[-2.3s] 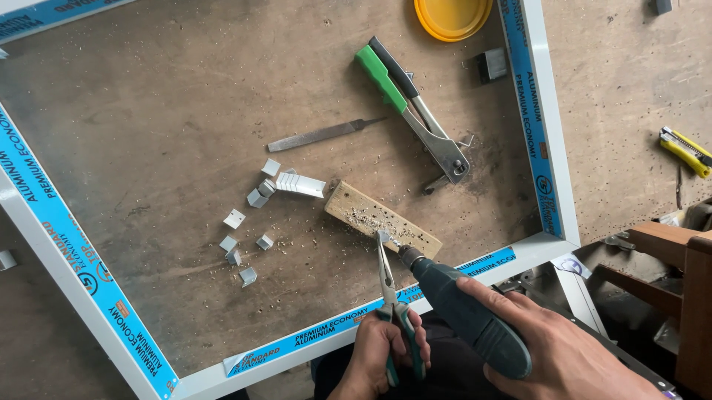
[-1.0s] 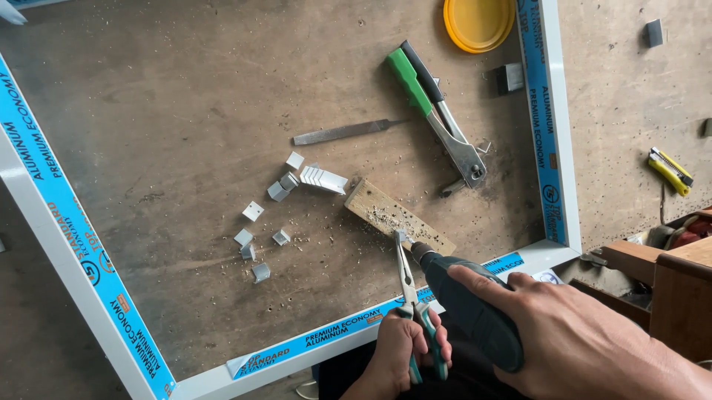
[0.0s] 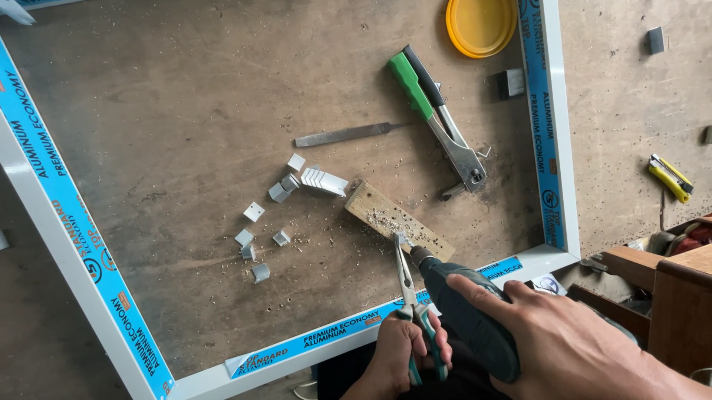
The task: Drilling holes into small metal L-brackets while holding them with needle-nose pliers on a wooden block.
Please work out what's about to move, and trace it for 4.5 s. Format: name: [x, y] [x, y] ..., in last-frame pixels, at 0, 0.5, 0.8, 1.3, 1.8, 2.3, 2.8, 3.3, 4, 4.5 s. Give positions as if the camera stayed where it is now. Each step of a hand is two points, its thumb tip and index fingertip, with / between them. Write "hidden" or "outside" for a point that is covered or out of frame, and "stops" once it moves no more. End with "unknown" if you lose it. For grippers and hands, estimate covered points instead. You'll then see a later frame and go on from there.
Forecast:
dark teal electric drill: [467, 311] [474, 300] [474, 300] [481, 292] [508, 301] [490, 304] [484, 308] [478, 313] stops
right hand: [485, 369]/[449, 272] [480, 351]/[456, 265] [486, 356]/[455, 265] [510, 338]/[458, 258] [537, 355]/[492, 264] [520, 356]/[474, 267] [479, 359]/[467, 271] [497, 366]/[463, 273] [479, 367]/[462, 274] [496, 371]/[458, 274]

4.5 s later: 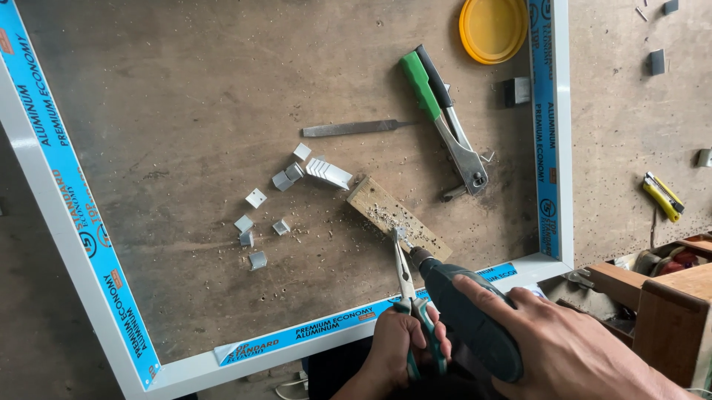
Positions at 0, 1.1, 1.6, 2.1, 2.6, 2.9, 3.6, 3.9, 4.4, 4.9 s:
dark teal electric drill: [469, 311] [469, 313] [460, 318] [460, 313] [461, 313] [463, 312] [460, 301] [460, 295] [518, 209] [458, 198]
needle-nose pliers with teal handles: [407, 290] [406, 290] [407, 291] [407, 289] [408, 290] [408, 290] [410, 290] [410, 287] [328, 273] [264, 326]
small metal L-bracket: [398, 232] [399, 232] [398, 234] [398, 232] [398, 233] [397, 233] [398, 232] [398, 232] [314, 216] [298, 252]
left hand: [424, 344]/[434, 322] [424, 343]/[434, 322] [424, 343]/[432, 329] [425, 344]/[434, 324] [425, 342]/[434, 329] [426, 344]/[434, 323] [428, 341]/[436, 316] [428, 337]/[435, 315] [340, 318]/[362, 283] [283, 389]/[309, 325]
right hand: [488, 370]/[455, 273] [492, 372]/[457, 274] [474, 373]/[449, 277] [478, 372]/[446, 275] [477, 374]/[447, 274] [483, 367]/[447, 271] [473, 355]/[443, 264] [481, 349]/[448, 261] [558, 239]/[506, 189] [487, 205]/[439, 194]

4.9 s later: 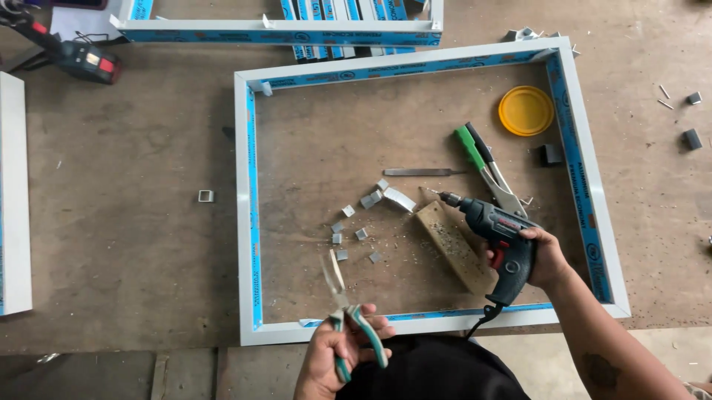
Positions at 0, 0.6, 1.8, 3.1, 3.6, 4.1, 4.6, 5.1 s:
dark teal electric drill: [501, 231] [479, 233] stops
needle-nose pliers with teal handles: [342, 302] [290, 298] [287, 280] [316, 291] [320, 290] [319, 292] [317, 297] [308, 296]
small metal L-bracket: hidden hidden [379, 190] [349, 233] [348, 237] [345, 234] [345, 243] [331, 234]
left hand: [349, 353]/[374, 312] [286, 352]/[320, 311] [271, 329]/[311, 300] [285, 338]/[332, 322] [288, 335]/[332, 323] [288, 337]/[331, 328] [287, 344]/[325, 337] [277, 348]/[328, 334]
right hand: [522, 233]/[486, 228] [382, 220]/[382, 215] [377, 203]/[379, 205] [359, 228]/[357, 227] [355, 230]/[353, 234] [349, 228]/[344, 235] [350, 238]/[343, 232] [330, 233]/[323, 231]

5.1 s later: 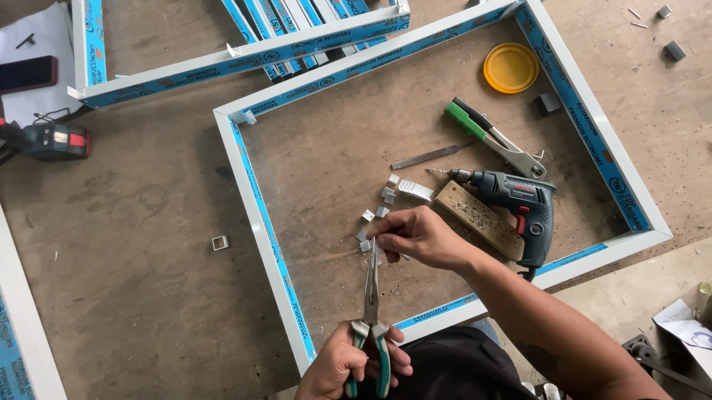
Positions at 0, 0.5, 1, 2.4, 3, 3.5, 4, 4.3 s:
dark teal electric drill: [516, 196] [516, 196] [516, 196] [672, 196] [602, 248] [585, 257] [581, 259] [580, 261]
needle-nose pliers with teal handles: [370, 311] [372, 310] [373, 310] [477, 272] [497, 274] [505, 280] stops
small metal L-bracket: [375, 241] [377, 245] [378, 246] [470, 221] [488, 230] stops
left hand: [360, 374]/[402, 343] [362, 372]/[401, 347] [367, 372]/[399, 349] [490, 316]/[509, 299] [514, 313]/[530, 300] [525, 317]/[537, 305] [528, 315]/[539, 301] [531, 315]/[540, 301]
right hand: [376, 240]/[366, 240] [383, 242]/[370, 243] [381, 242]/[367, 243] outside/[641, 201] [619, 295]/[582, 243] [600, 305]/[564, 251] [599, 310]/[567, 249] [599, 316]/[565, 249]

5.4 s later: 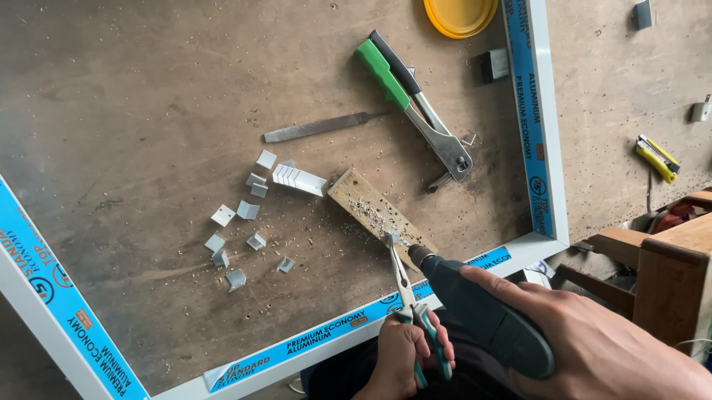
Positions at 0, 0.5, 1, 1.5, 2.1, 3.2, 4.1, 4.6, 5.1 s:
dark teal electric drill: [484, 311] [490, 307] [487, 312] [483, 314] [481, 315] [477, 297] [477, 288] [480, 263] [462, 288]
right hand: [485, 361]/[456, 269] [483, 361]/[469, 266] [488, 367]/[464, 268] [486, 371]/[463, 269] [489, 384]/[458, 262] [517, 354]/[448, 249] [515, 340]/[448, 244] [528, 316]/[444, 236] [491, 332]/[432, 250]

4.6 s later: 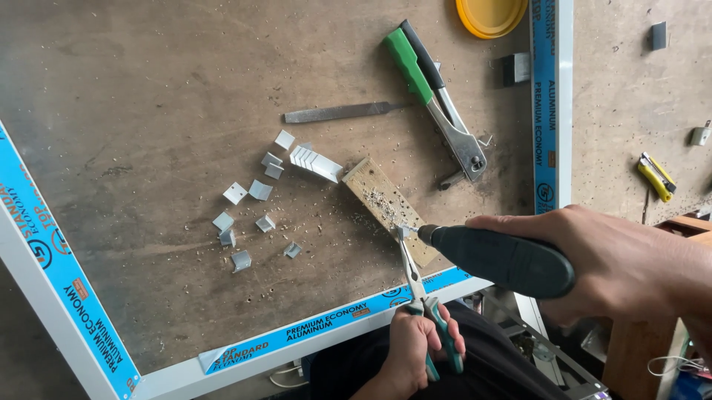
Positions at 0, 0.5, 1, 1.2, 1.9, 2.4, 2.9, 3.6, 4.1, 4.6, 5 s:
dark teal electric drill: [498, 258] [478, 281] [476, 287] [485, 286] [537, 301] [576, 311] [509, 307] [505, 310] [500, 309] [499, 310] [491, 307]
needle-nose pliers with teal handles: [417, 290] [419, 290] [423, 283] [422, 280] [397, 268] [402, 279] [416, 282] stops
small metal L-bracket: [403, 231] [403, 233] [408, 226] [408, 224] [403, 210] [400, 224] stops
left hand: [439, 342]/[445, 321] [442, 342]/[446, 319] [447, 333]/[450, 313] [444, 329]/[447, 310] [404, 324]/[417, 305] [413, 332]/[420, 314] [434, 336]/[441, 314] stops
right hand: [546, 312]/[461, 230] [505, 326]/[448, 243] [516, 330]/[453, 250] [536, 333]/[462, 255] unknown

